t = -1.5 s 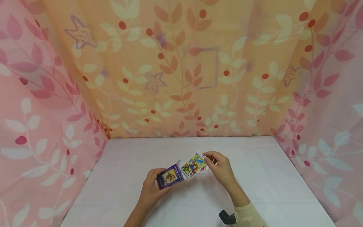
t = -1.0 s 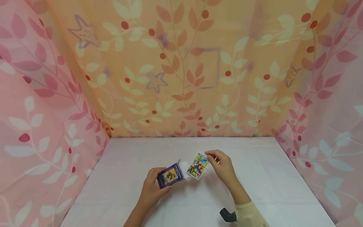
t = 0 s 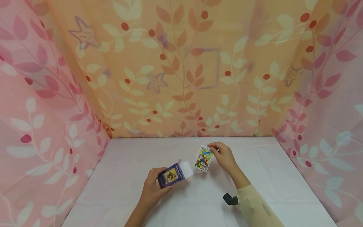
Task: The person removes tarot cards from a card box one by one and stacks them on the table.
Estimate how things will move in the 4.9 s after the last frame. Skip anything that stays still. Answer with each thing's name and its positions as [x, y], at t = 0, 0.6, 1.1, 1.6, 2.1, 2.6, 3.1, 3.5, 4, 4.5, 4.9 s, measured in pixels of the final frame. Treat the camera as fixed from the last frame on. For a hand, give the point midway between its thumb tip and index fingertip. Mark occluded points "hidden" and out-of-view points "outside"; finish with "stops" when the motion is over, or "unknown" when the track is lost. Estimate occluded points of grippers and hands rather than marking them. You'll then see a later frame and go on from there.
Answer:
right hand: [209, 148] [208, 146] [206, 149] [205, 151] [204, 152] [203, 154] [203, 152] [203, 151] [204, 152] [203, 156] [200, 160]

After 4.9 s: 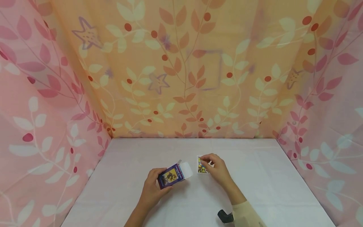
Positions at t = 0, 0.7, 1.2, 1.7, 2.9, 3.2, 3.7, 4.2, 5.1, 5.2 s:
white card with printed text: hidden hidden hidden hidden [183, 171] [183, 171] [184, 171] [185, 169] [190, 166] [191, 165]
right hand: [201, 162] [191, 168] [186, 173] [184, 175] [186, 174] [186, 173] [187, 171] [192, 167] [201, 160] [201, 159]

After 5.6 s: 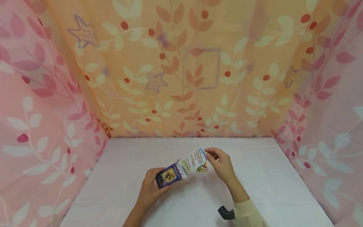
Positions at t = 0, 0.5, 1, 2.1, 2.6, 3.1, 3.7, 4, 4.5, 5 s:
white card with printed text: [194, 161] [200, 158] [201, 157] [202, 160] [202, 162] stops
right hand: [205, 153] [208, 149] [206, 146] [204, 150] [203, 151] stops

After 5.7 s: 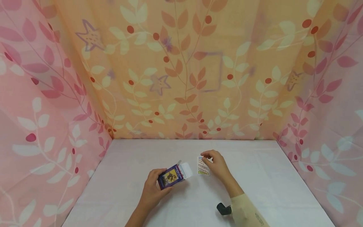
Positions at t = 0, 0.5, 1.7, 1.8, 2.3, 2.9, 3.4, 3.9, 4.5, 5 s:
right hand: [201, 158] [199, 161] [188, 171] [187, 172] [186, 174] [184, 176] [185, 175] [187, 173] [190, 170] [193, 167]

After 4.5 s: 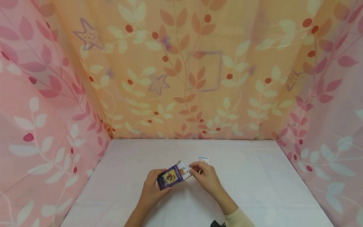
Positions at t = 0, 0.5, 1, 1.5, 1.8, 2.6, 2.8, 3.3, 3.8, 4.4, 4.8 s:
white tarot card with red and yellow figure: [184, 170] [185, 169] [187, 167] [189, 167] [191, 165] [198, 161] [201, 160] [202, 159] [202, 159] [203, 162] [203, 164]
right hand: [189, 170] [192, 167] [196, 164] [199, 162] [202, 160] [207, 153] [209, 150] [208, 148] [206, 148] [206, 152] [205, 154]

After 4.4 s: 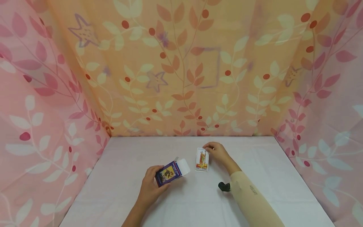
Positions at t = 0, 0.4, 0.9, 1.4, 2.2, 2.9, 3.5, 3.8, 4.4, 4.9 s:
right hand: [204, 149] [204, 151] [203, 152] [203, 153] [202, 154] [204, 152] [203, 152] [200, 154] [197, 159] [194, 163]

